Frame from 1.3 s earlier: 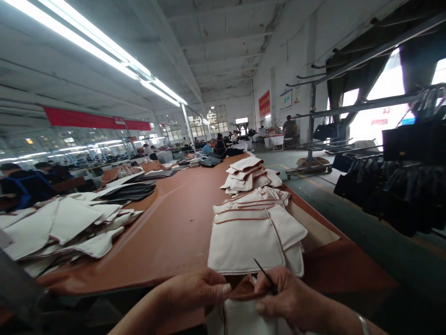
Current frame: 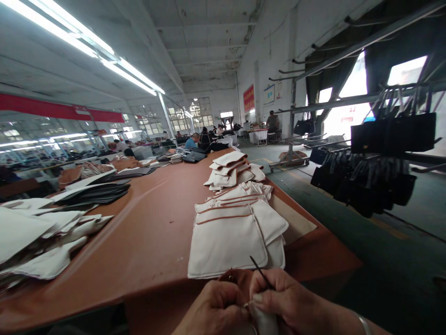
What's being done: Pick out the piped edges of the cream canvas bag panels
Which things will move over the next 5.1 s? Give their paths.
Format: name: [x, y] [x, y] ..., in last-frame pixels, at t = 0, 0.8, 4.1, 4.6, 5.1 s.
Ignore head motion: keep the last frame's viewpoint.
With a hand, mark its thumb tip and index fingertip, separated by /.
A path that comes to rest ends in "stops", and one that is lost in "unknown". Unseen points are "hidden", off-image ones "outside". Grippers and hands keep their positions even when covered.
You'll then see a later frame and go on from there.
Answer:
thin dark metal picking tool: [262, 274] hidden [232, 262] [249, 257] [254, 271]
cream canvas bag panel with brown trim: [256, 316] [246, 323] [233, 160] stops
cream canvas bag panel with brown trim: [226, 244] [226, 244] [213, 304] [242, 300] [238, 299]
left hand: [252, 319]/[245, 326] [250, 297]/[229, 323] unknown
right hand: [255, 308]/[260, 306] [263, 323]/[264, 330] [228, 326]/[216, 290] [244, 291]/[246, 285] [246, 298]/[247, 292]

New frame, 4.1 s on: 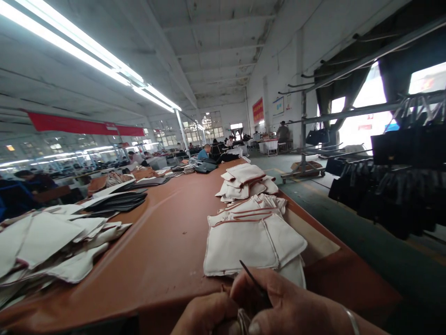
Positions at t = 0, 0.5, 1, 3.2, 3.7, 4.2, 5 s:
thin dark metal picking tool: [254, 280] [269, 276] [275, 293] [285, 293] [283, 263] [278, 261] [275, 290]
cream canvas bag panel with brown trim: [236, 324] [264, 324] [258, 323] [260, 308] [258, 319] [257, 330] outside
right hand: outside/[238, 309] [267, 314]/[268, 307] [268, 323]/[269, 316] outside [274, 293]/[269, 281] [272, 299]/[274, 293] [270, 327]/[274, 324]

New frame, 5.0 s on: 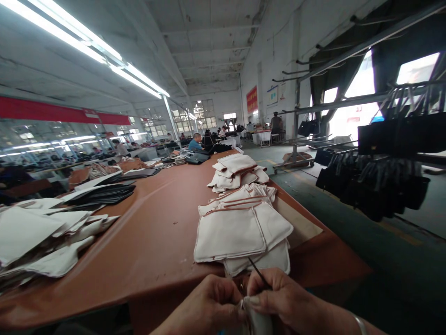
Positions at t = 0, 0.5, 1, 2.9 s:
thin dark metal picking tool: [259, 274] [258, 273] [272, 291] [259, 162]
cream canvas bag panel with brown trim: [254, 318] [255, 318] [248, 322] [224, 161]
left hand: [252, 321]/[239, 325] [240, 310]/[241, 315] [246, 284]/[241, 321] [232, 220]/[232, 212]
right hand: [252, 309]/[256, 304] [256, 305]/[256, 301] [259, 306]/[262, 316] [244, 167]/[245, 167]

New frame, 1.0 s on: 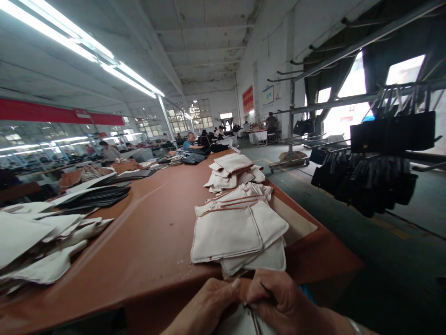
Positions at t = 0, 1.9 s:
thin dark metal picking tool: [267, 289] [254, 162]
cream canvas bag panel with brown trim: [244, 321] [219, 162]
left hand: [241, 283]/[236, 321] [228, 220]/[228, 212]
right hand: [254, 305]/[257, 315] [239, 167]/[240, 167]

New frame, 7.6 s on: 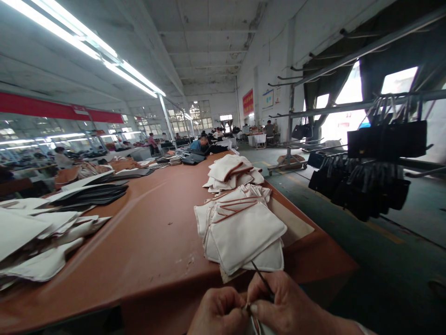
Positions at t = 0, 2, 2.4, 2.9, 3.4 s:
thin dark metal picking tool: [263, 279] [247, 258] [262, 247] [254, 282] [256, 279]
cream canvas bag panel with brown trim: [256, 323] [246, 325] [238, 311] [238, 323] [250, 326]
left hand: [250, 318]/[245, 325] [247, 314]/[242, 318] outside outside [252, 334]/[240, 328]
right hand: [255, 311]/[255, 314] [237, 313]/[223, 265] [253, 273]/[259, 274] outside/[245, 312] [251, 314]/[253, 310]

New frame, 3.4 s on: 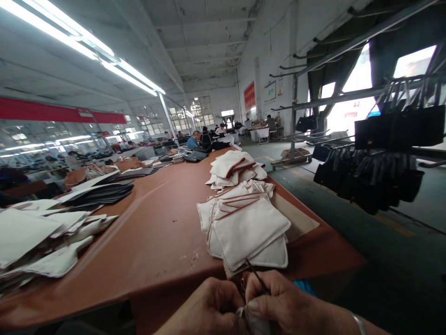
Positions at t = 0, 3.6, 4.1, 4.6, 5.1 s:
thin dark metal picking tool: [257, 277] hidden hidden [263, 261] [259, 280]
cream canvas bag panel with brown trim: [252, 322] [227, 158] stops
cream canvas bag panel with brown trim: [251, 233] hidden hidden [230, 291] [255, 309]

